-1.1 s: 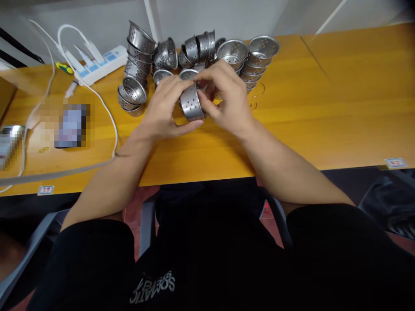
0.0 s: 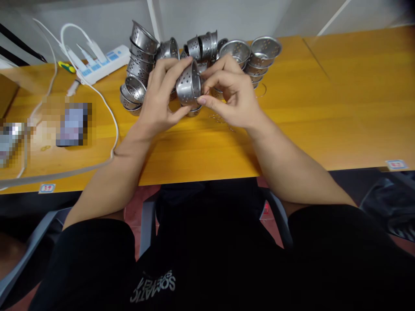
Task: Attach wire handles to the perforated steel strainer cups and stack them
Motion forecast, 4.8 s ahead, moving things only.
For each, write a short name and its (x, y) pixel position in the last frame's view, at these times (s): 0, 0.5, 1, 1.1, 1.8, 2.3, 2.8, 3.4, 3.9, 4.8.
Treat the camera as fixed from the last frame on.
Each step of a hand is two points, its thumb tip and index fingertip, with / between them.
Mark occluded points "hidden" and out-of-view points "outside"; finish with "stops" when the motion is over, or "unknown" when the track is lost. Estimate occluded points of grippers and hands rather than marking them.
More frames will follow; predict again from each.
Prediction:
perforated steel strainer cup: (188, 84) (184, 78) (171, 67) (174, 65) (194, 70) (196, 71) (198, 72) (199, 68) (206, 63) (203, 50)
stack of steel strainer cups: (194, 110) (194, 110) (194, 110) (194, 110) (194, 110) (195, 102) (194, 98) (194, 96) (199, 86) (197, 76)
perforated steel strainer cup: (164, 78) (164, 78) (164, 78) (164, 78) (164, 78) (164, 78) (164, 78) (168, 82) (173, 88) (176, 88)
left hand: (194, 107)/(193, 60) (191, 103)/(186, 53) (167, 91)/(161, 56) (174, 87)/(166, 58) (195, 85)/(189, 59) (199, 96)/(191, 70) (199, 100)/(191, 67) (179, 100)/(175, 79) (183, 105)/(171, 99) (186, 104)/(174, 81)
right hand: (194, 101)/(197, 98) (192, 96)/(196, 95) (213, 116)/(220, 106) (210, 120)/(218, 109) (204, 82)/(199, 80) (196, 88)/(191, 74) (184, 109)/(178, 76) (195, 93)/(188, 68) (189, 120)/(184, 99) (187, 109)/(182, 90)

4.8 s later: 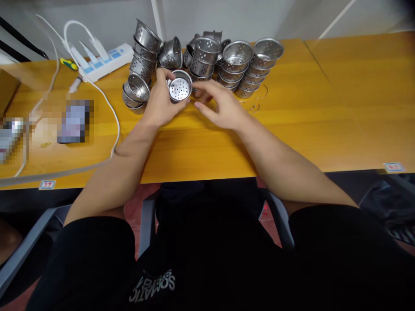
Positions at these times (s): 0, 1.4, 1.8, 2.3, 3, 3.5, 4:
perforated steel strainer cup: (180, 86) (189, 98) (196, 109) (200, 114) stops
perforated steel strainer cup: hidden hidden (180, 94) (175, 97) (193, 98) stops
left hand: (188, 103)/(177, 80) (191, 116)/(192, 90) (193, 124)/(194, 106) (180, 113)/(174, 81) (199, 119)/(200, 85) (200, 118)/(199, 85) (199, 115)/(192, 89)
right hand: (190, 108)/(185, 89) (197, 104)/(203, 102) (208, 117)/(212, 116) (203, 109)/(202, 106) (192, 111)/(186, 108) (190, 116)/(192, 107) (201, 102)/(211, 101)

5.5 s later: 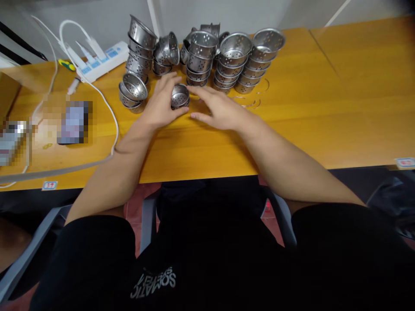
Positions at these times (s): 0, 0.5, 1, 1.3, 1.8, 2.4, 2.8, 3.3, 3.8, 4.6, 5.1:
perforated steel strainer cup: (180, 102) (172, 94) stops
perforated steel strainer cup: (180, 94) (169, 86) (169, 79) stops
perforated steel strainer cup: (134, 86) (134, 86) (136, 85) (137, 85) (153, 66) (186, 88) (186, 98) (189, 102) (182, 91) (178, 78) (164, 63)
perforated steel strainer cup: (130, 97) (130, 97) (138, 90) (144, 87) (152, 80) (180, 99) (177, 103) (179, 106) (175, 101) (187, 103) (187, 106)
left hand: (189, 112)/(186, 79) (184, 102)/(177, 83) (175, 87)/(158, 57) (160, 106)/(126, 70) (167, 87)/(151, 44) (203, 108)/(192, 78) (195, 118)/(192, 85) (191, 120)/(194, 91) (192, 107)/(181, 82) (181, 92)/(175, 70) (194, 121)/(192, 76)
right hand: (186, 121)/(179, 92) (190, 117)/(188, 103) (191, 119)/(190, 109) (193, 119)/(190, 109) (188, 105)/(185, 88) (184, 107)/(179, 91) (188, 114)/(187, 102) (192, 116)/(202, 106) (198, 112)/(207, 103) (180, 121)/(186, 99) (183, 122)/(190, 109)

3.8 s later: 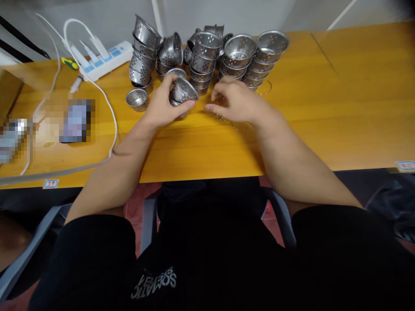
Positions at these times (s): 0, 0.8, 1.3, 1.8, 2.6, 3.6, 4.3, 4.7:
perforated steel strainer cup: (185, 91) (181, 78) (168, 62) (175, 74) (179, 78) stops
perforated steel strainer cup: (178, 101) (190, 103) (190, 106) (191, 107) (191, 83) (191, 87) (192, 89) (168, 64)
left hand: (194, 107)/(184, 82) (184, 92)/(178, 70) (197, 122)/(196, 77) (182, 86)/(171, 59) (212, 118)/(207, 70) (198, 109)/(198, 69) (196, 111)/(199, 71) (180, 86)/(158, 47)
right hand: (200, 113)/(209, 104) (183, 121)/(189, 99) (185, 122)/(193, 109) (186, 123)/(193, 109) (189, 110)/(191, 103) (190, 109)/(197, 102) (191, 101)/(195, 98) (192, 98)/(198, 91)

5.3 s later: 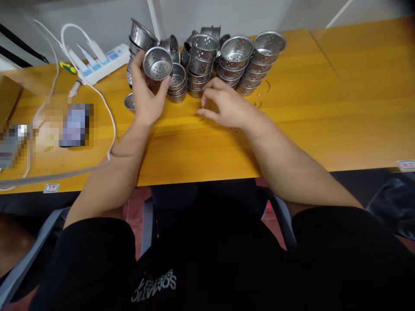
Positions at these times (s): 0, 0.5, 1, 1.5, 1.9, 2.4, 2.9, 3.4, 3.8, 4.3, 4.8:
perforated steel strainer cup: (158, 65) (169, 71) (168, 74) stops
perforated steel strainer cup: (130, 102) (130, 102) (130, 102) (139, 100) (173, 106) (188, 107) (186, 105) (182, 103) (159, 61) (168, 62) (169, 63)
left hand: (207, 105)/(201, 70) (181, 80)/(163, 53) (184, 88)/(175, 51) (151, 115)/(134, 98) (174, 125)/(178, 94) (196, 125)/(193, 97) (195, 122)/(190, 95) (192, 120)/(179, 98) (167, 78)/(148, 54) (178, 84)/(156, 52) (175, 81)/(161, 37)
right hand: (192, 117)/(194, 107) (197, 120)/(199, 115) (199, 121)/(201, 116) (203, 120)/(207, 116) (190, 111)/(193, 107) (197, 120)/(196, 122) (187, 118)/(198, 112) (198, 112)/(205, 106) (200, 118)/(207, 112) (198, 119)/(203, 115) (198, 120)/(201, 113)

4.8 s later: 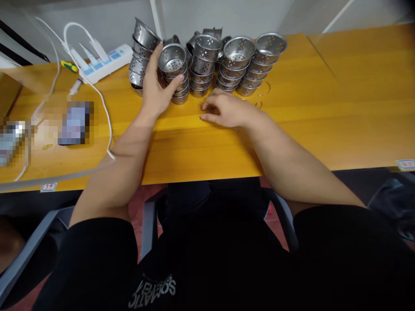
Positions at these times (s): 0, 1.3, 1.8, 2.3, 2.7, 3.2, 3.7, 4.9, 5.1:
nested pair of steel strainer cups: (146, 39) (145, 40) (141, 31) (165, 69) (183, 96) (181, 104) (181, 107) (154, 99) (153, 99)
curved wire handle: hidden hidden hidden hidden (195, 96) (196, 107) (195, 111) (174, 161) (174, 161)
left hand: (177, 80)/(164, 37) (170, 59)/(145, 2) (171, 57)/(153, 17) unknown
right hand: (199, 120)/(202, 112) (201, 120)/(202, 115) (201, 120)/(202, 115) (198, 115)/(200, 110) (189, 103)/(190, 99) (192, 117)/(195, 113) (183, 112)/(195, 108) (186, 161)/(176, 157) (185, 156)/(182, 158)

